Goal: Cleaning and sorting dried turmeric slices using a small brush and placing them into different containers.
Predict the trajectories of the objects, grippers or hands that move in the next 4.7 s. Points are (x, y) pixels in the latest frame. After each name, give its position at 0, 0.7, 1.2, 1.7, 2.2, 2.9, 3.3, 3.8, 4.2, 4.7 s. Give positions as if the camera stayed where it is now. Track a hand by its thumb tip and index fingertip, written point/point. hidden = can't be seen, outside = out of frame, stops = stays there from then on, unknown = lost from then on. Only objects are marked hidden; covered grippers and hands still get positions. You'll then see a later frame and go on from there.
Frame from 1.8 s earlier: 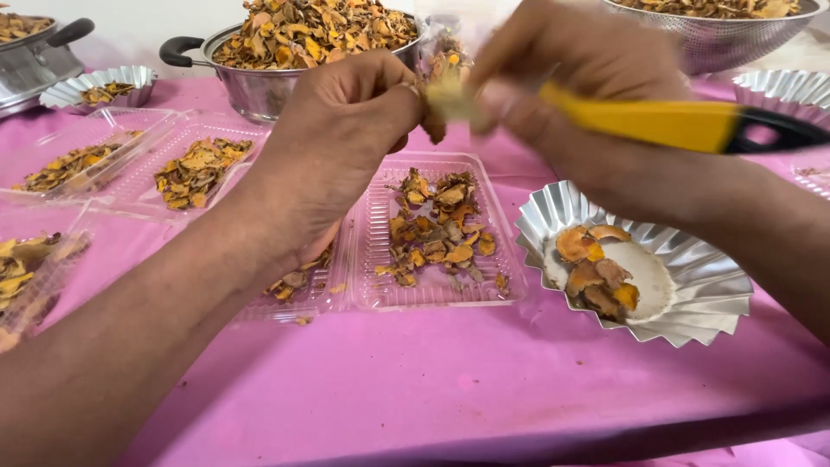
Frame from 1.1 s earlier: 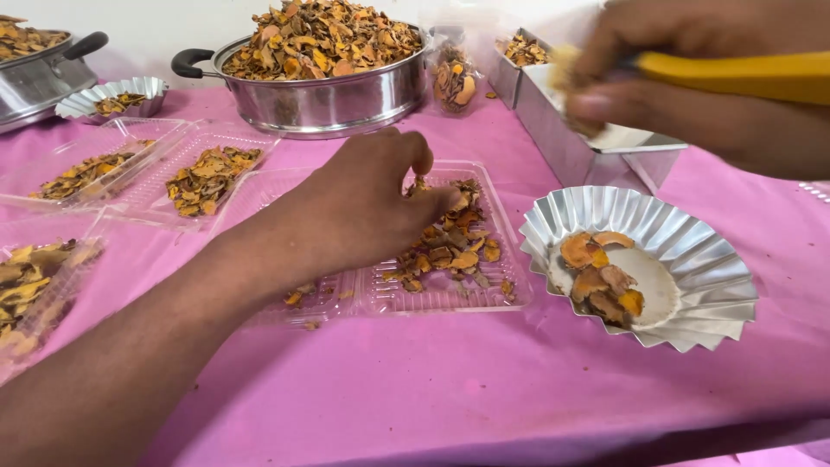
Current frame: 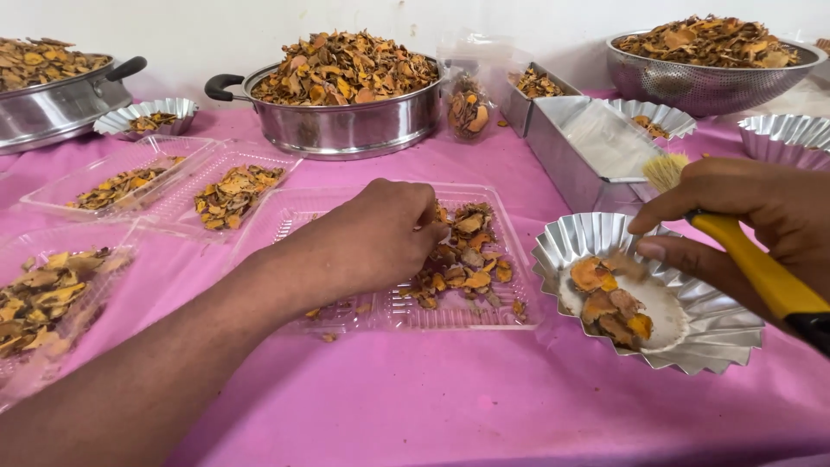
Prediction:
small yellow-handled brush: (739, 246) (804, 91) (668, 80) (686, 74) (655, 97) (616, 146) (573, 180) (612, 139) (646, 112) (624, 159)
dark dried turmeric slice: (625, 267) (624, 294) stops
orange dried turmeric slice: hidden hidden hidden hidden hidden (455, 193) (503, 195) (484, 199) (465, 180) (461, 186)
left hand: (444, 226)/(420, 247) (438, 212)/(433, 237) (437, 228)/(435, 211) (441, 207)/(425, 231) (445, 218)/(426, 189) (444, 199)/(444, 228) (502, 187)/(488, 209) (486, 191)/(466, 216) (455, 166)/(459, 189) (456, 165)/(453, 192)
right hand: (638, 247)/(634, 228) (647, 97)/(603, 132) (556, 110)/(543, 136) (573, 88)/(556, 87) (589, 122)/(558, 103) (548, 163)/(517, 150) (512, 198)/(520, 218) (533, 123)/(510, 116) (572, 78)/(537, 108) (533, 154)/(529, 186)

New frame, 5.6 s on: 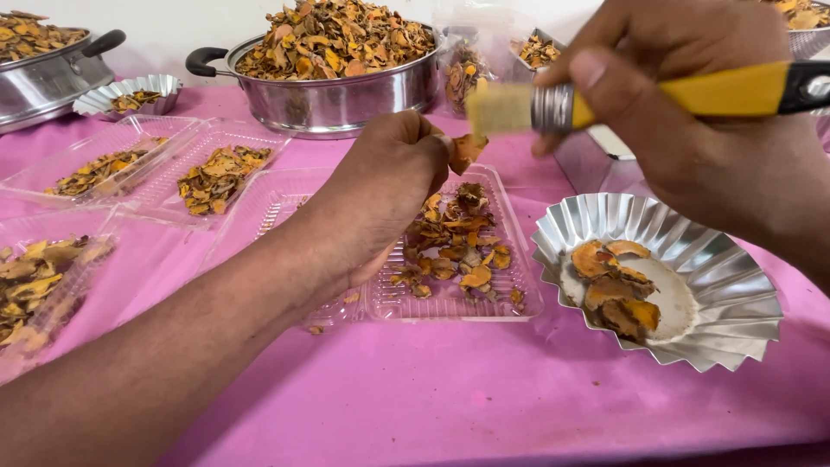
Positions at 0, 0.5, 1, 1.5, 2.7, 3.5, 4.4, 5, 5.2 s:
small yellow-handled brush: (668, 96) (650, 131) (625, 149) (693, 66) (679, 100) (653, 136) (585, 155) (644, 78) (646, 135)
orange dried turmeric slice: (466, 152) (469, 175) (473, 145) (477, 153) (475, 161) (463, 158) (488, 156) (476, 154) (456, 124)
left hand: (457, 151)/(458, 165) (458, 173)/(463, 184) (453, 155)/(448, 157) (464, 154)/(447, 175) (466, 155)/(466, 174) (454, 152)/(456, 161) (481, 138)/(493, 153) (468, 149)/(455, 169) (447, 136)/(421, 147)
right hand: (569, 49)/(536, 87) (550, 122)/(551, 162) (525, 142)/(529, 180) (642, 5)/(578, 58) (588, 71)/(562, 105) (549, 115)/(529, 147) (504, 159)/(501, 151) (541, 124)/(549, 89) (571, 61)/(569, 43)

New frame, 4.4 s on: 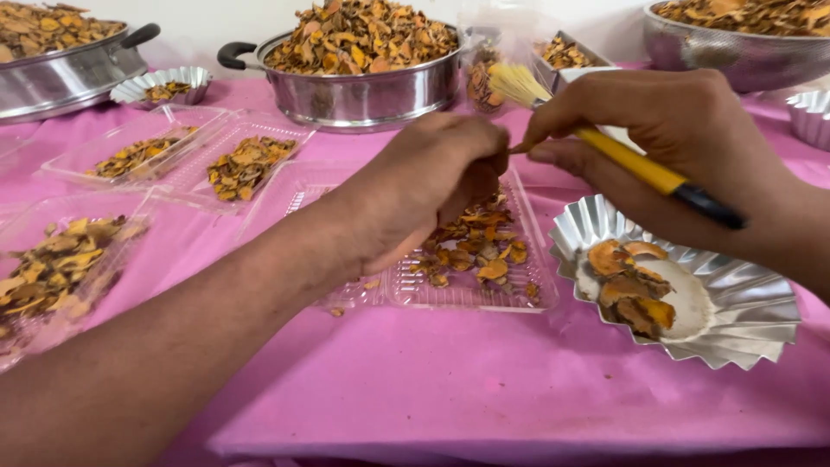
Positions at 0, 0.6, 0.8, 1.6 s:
small yellow-handled brush: (616, 150) (678, 77) (675, 137) (670, 100)
orange dried turmeric slice: (517, 149) (506, 147) (488, 117) (489, 126)
left hand: (513, 131)/(521, 148) (498, 142)/(485, 161) (478, 129)/(453, 138) (481, 128)/(479, 127)
right hand: (534, 152)/(531, 145) (570, 121)/(579, 86) (602, 60)/(601, 42) (606, 91)/(586, 84)

